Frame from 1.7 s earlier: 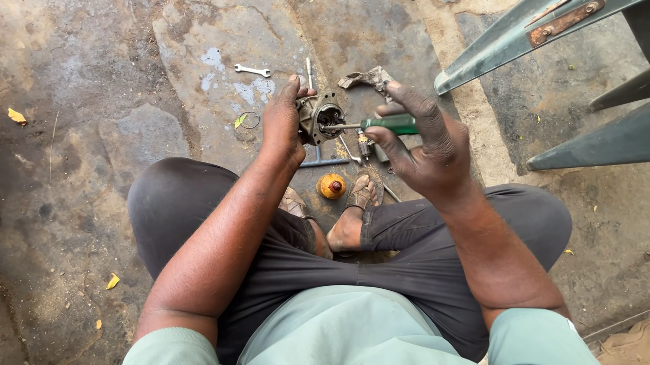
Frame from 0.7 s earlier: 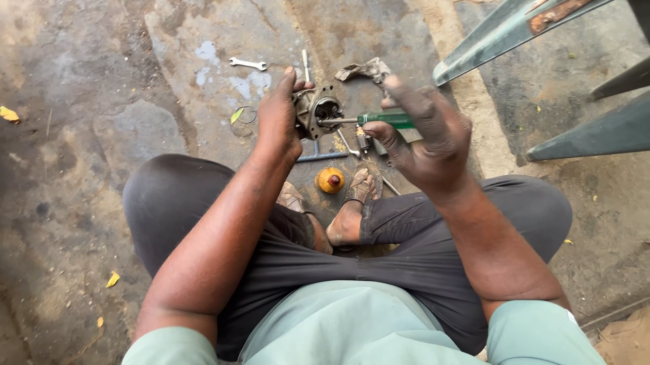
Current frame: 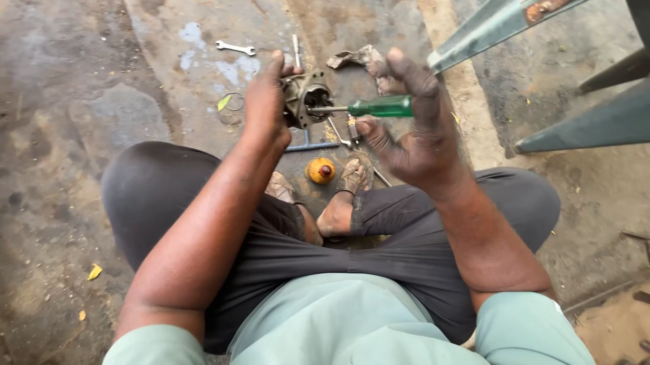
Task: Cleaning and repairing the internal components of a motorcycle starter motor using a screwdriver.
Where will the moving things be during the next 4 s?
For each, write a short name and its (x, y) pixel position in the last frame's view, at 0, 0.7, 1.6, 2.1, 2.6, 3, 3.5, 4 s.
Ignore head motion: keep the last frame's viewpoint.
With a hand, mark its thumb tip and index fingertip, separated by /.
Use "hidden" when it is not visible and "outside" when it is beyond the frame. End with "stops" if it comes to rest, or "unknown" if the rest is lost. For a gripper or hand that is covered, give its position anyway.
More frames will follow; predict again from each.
green-handled screwdriver: (362, 107) (356, 109) (355, 111) (356, 112) (354, 114) (356, 110) (356, 106) (350, 114)
left hand: (277, 53)/(291, 64) (271, 54)/(284, 67) (274, 57)/(287, 70) (275, 57)/(287, 71) (273, 56)/(288, 67) (274, 56)/(288, 67) (272, 55)/(286, 66) (263, 54)/(279, 61)
right hand: (363, 112)/(393, 52) (356, 125)/(368, 80) (361, 120)/(384, 66) (350, 122)/(381, 61) (352, 124)/(372, 82) (353, 118)/(379, 72) (359, 112)/(379, 67) (352, 124)/(370, 88)

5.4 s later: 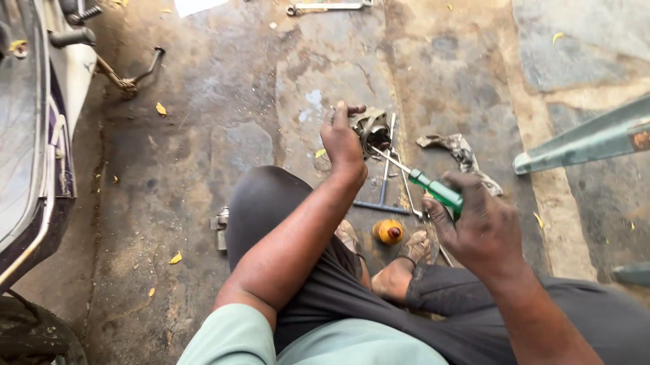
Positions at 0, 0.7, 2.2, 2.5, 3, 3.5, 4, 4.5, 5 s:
metal starter motor housing: (370, 130) (374, 127) (347, 125) (346, 126) (408, 142) (416, 162) (375, 123) (378, 125) (380, 125)
green-handled screwdriver: (418, 178) (408, 190) (370, 181) (375, 183) (437, 172) (453, 162) (417, 169) stops
left hand: (341, 105)/(357, 109) (357, 109)/(364, 107) (315, 110)/(329, 106) (313, 103)/(331, 100) (386, 122)/(391, 110) (411, 137)/(422, 150) (367, 101)/(370, 107) (369, 104)/(369, 109) (372, 105)/(373, 112)
right hand: (426, 200)/(448, 185) (417, 196)/(412, 192) (366, 197)/(363, 178) (375, 189)/(367, 180) (420, 163)/(415, 162) (432, 166)/(441, 150) (421, 185)/(420, 161) stops

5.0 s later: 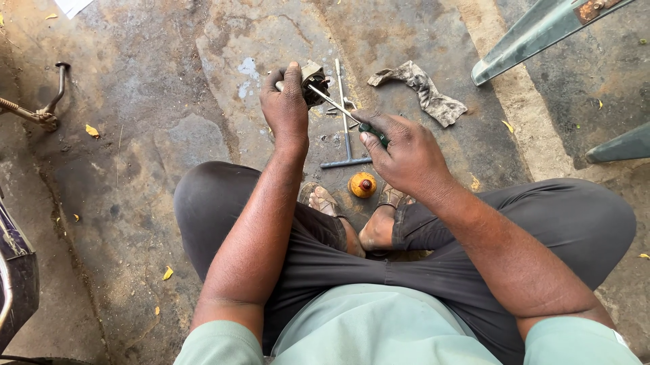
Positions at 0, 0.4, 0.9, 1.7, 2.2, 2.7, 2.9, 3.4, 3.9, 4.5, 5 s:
metal starter motor housing: (311, 83) (312, 77) (324, 89) (315, 82) (295, 80) (299, 82) (300, 81) (319, 86) (297, 84) (346, 127) (347, 150)
green-handled screwdriver: (356, 120) (353, 118) (365, 128) (357, 118) (349, 123) (349, 122) (350, 122) (353, 130) (354, 126) (398, 108) (389, 131)
left hand: (292, 64)/(299, 70) (308, 68)/(299, 72) (316, 81)/(308, 86) (305, 69)/(296, 68) (275, 62)/(281, 69) (281, 63)/(285, 69) (283, 65)/(286, 72) (306, 71)/(302, 83) (275, 67)/(277, 68) (331, 86)/(358, 95) (346, 96)/(364, 126)
right hand: (363, 135)/(355, 112) (370, 142)/(357, 118) (366, 137)/(364, 126) (365, 127)/(356, 114) (353, 140)/(346, 117) (354, 138)/(347, 116) (355, 140)/(345, 118) (358, 147)/(353, 131) (358, 141)/(358, 127) (381, 125)/(375, 110) (373, 155)/(371, 143)

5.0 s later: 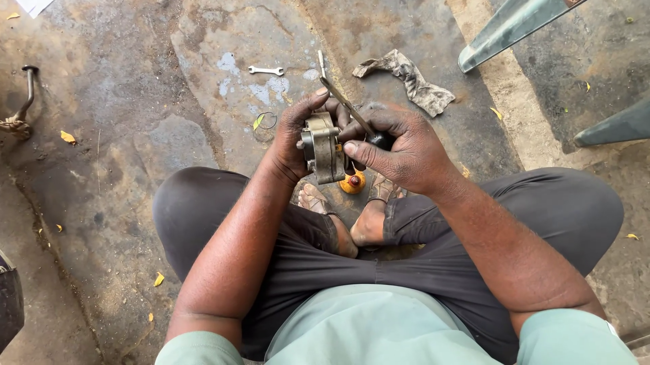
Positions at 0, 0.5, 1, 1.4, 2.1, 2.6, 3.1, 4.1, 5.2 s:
metal starter motor housing: (323, 147) (348, 134) (350, 129) (351, 134) (265, 82) (272, 81) (270, 80) (304, 77) (318, 99)
green-handled screwdriver: (364, 126) (373, 115) (364, 114) (356, 116) (327, 136) (331, 138) (324, 142) (366, 98) (382, 93)
left hand: (319, 91)/(340, 121) (332, 85)/(357, 113) (340, 98)/(361, 108) (349, 112)/(363, 119) (236, 67)/(256, 44) (254, 66)/(261, 44) (261, 70)/(258, 52) (283, 70)/(303, 64) (301, 78)/(309, 76)
right hand: (349, 152)/(347, 139) (364, 138)/(366, 130) (364, 132)/(371, 111) (366, 136)/(371, 111) (337, 152)/(328, 128) (339, 149)/(330, 130) (327, 152)/(323, 132) (348, 114)/(356, 99) (349, 109)/(354, 93)

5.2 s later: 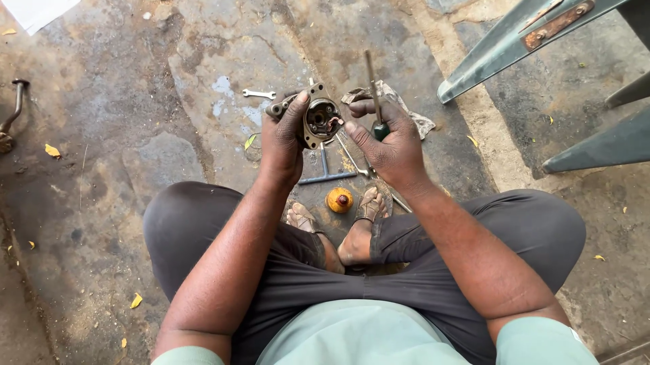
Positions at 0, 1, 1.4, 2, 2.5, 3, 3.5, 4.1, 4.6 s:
metal starter motor housing: (317, 117) (322, 132) (322, 131) (322, 129) (325, 129) (323, 127) (324, 125) (325, 123) (328, 129)
green-handled screwdriver: (378, 114) (358, 129) (363, 129) (355, 134) (350, 133) (348, 141) (347, 134) (346, 132) (359, 123)
left hand: (302, 97)/(308, 95) (324, 108)/(322, 109) (325, 107)/(326, 113) (331, 110)/(330, 114) (342, 117)/(325, 111) (339, 116)/(324, 110) (342, 121)/(324, 110) (340, 121)/(321, 108) (345, 125)/(322, 109)
right hand: (348, 127)/(352, 112) (341, 148)/(341, 132) (343, 157)/(342, 138) (337, 147)/(338, 133) (346, 147)/(345, 136) (341, 150)/(345, 139) (341, 151)/(348, 144) (338, 148)/(348, 141) (342, 139)/(353, 144)

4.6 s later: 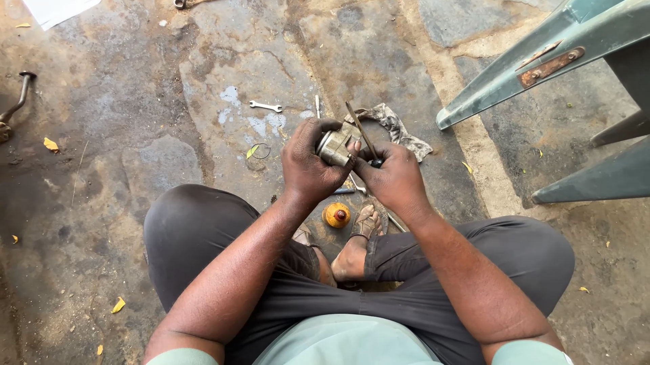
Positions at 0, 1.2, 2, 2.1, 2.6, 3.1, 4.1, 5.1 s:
metal starter motor housing: (338, 147) (326, 134) (333, 137) (335, 138) (338, 143) (365, 141) (347, 145) (341, 129)
green-handled screwdriver: (368, 144) (369, 148) (378, 144) (374, 148) (357, 159) (389, 172) (358, 172) (383, 140)
left hand: (356, 144)/(336, 128) (343, 131)/(325, 119) (352, 137)/(335, 124) (350, 134)/(334, 124) (343, 130)/(333, 129) (368, 121)/(364, 127) (347, 131)/(343, 137) (343, 111)/(341, 119)
right hand: (350, 158)/(360, 163) (346, 160)/(354, 157) (351, 161)/(356, 156) (352, 163)/(354, 156) (357, 171)/(355, 159) (375, 173)/(369, 159) (353, 182)/(353, 165) (354, 162)/(361, 141)

